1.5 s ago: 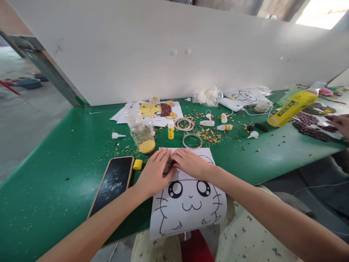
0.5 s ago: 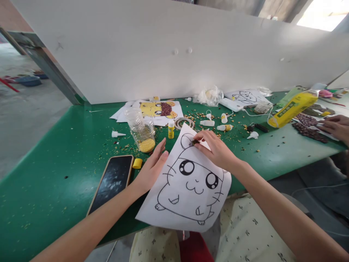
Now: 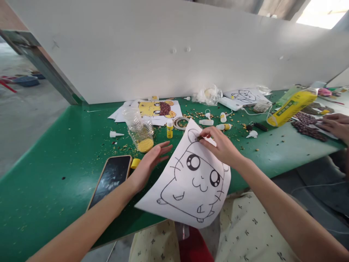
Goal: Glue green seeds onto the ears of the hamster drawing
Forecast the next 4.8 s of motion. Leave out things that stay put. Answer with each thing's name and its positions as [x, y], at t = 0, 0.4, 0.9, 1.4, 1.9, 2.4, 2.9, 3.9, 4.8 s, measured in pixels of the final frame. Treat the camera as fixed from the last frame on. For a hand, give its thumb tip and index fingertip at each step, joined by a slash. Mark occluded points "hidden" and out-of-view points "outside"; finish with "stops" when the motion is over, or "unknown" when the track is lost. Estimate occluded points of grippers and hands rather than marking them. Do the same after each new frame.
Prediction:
hamster line drawing on white paper: [192, 179] [190, 193] [182, 194] [181, 187] stops
small dark green seed clump: hidden hidden hidden hidden hidden hidden [211, 130] [176, 164] [177, 169]
left hand: [160, 145]/[170, 142] [166, 152]/[165, 140] [165, 163]/[168, 146] [166, 166]/[174, 157] [170, 167]/[177, 157] [170, 166]/[176, 157] [169, 166]/[176, 157] [175, 169]/[173, 173] [176, 168]/[175, 178]
right hand: [202, 140]/[200, 137] [179, 162]/[179, 160] [173, 160]/[171, 158] [205, 142]/[199, 138] [212, 138]/[209, 138] [214, 132]/[211, 133] [211, 132]/[208, 131] [179, 166]/[179, 169] [181, 168]/[185, 177]

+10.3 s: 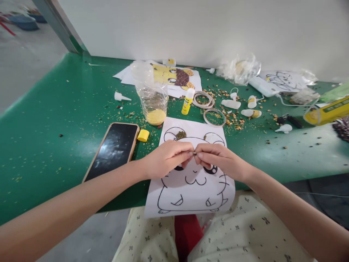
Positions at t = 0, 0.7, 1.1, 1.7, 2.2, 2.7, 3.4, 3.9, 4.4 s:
left hand: [192, 153]/[188, 166] [193, 150]/[190, 162] [194, 150]/[192, 163] [194, 150]/[192, 163] [193, 148]/[194, 160] [196, 152]/[197, 163] [196, 153]/[199, 166] [195, 154]/[198, 168] [194, 155]/[196, 167]
right hand: [198, 154]/[201, 165] [199, 151]/[199, 163] [200, 153]/[201, 164] [201, 151]/[198, 152] [205, 145]/[203, 147] [205, 150]/[199, 155] stops

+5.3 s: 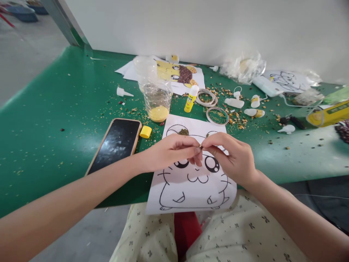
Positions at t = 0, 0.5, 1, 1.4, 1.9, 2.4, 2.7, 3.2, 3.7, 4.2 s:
left hand: [199, 151]/[203, 162] [199, 149]/[201, 161] [194, 150]/[193, 158] [195, 150]/[193, 161] [199, 149]/[199, 159] [199, 149]/[194, 160] [198, 153]/[190, 161] stops
right hand: [208, 146]/[204, 150] [207, 145]/[205, 147] [202, 149]/[199, 147] [202, 151]/[201, 156] [204, 154]/[209, 161] [202, 154]/[208, 163] [202, 155]/[208, 165] [201, 156]/[208, 164] [200, 156]/[209, 164] [201, 154]/[211, 162]

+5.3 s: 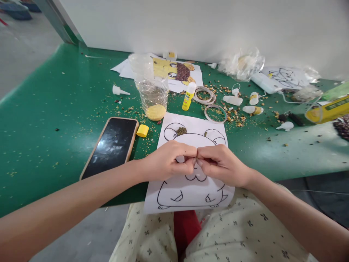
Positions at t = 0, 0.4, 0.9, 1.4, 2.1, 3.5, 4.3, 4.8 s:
small dark green seed clump: [197, 155] [196, 152] [196, 149] [195, 151] [197, 142] hidden hidden hidden
left hand: [188, 162]/[184, 168] [188, 155]/[185, 164] [195, 154]/[197, 168] [191, 160]/[193, 173] [197, 144]/[198, 160] [208, 149]/[200, 153] [211, 138]/[205, 147] [207, 137]/[204, 145]
right hand: [203, 165]/[212, 169] [200, 158]/[207, 164] [202, 150]/[201, 151] [204, 150]/[199, 155] [203, 144]/[196, 140] [204, 145]/[197, 147] [206, 140]/[199, 142] [201, 137]/[196, 138]

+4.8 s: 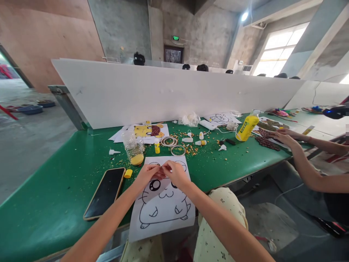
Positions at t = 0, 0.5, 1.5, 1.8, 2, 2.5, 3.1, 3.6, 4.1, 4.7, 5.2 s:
left hand: [164, 167]/[165, 172] [165, 167]/[167, 170] [165, 167]/[167, 170] [166, 167]/[168, 170] [165, 167]/[167, 169] [165, 164]/[167, 167] [164, 163]/[167, 165] [166, 165]/[168, 167] [164, 164]/[168, 167] [165, 166]/[168, 170] [165, 167]/[167, 170]
right hand: [165, 169]/[162, 170] [168, 168]/[162, 167] [167, 165]/[163, 167] [168, 166]/[163, 168] [168, 164]/[164, 167] [169, 159]/[167, 162] [168, 164]/[164, 164] [168, 163]/[166, 166] stops

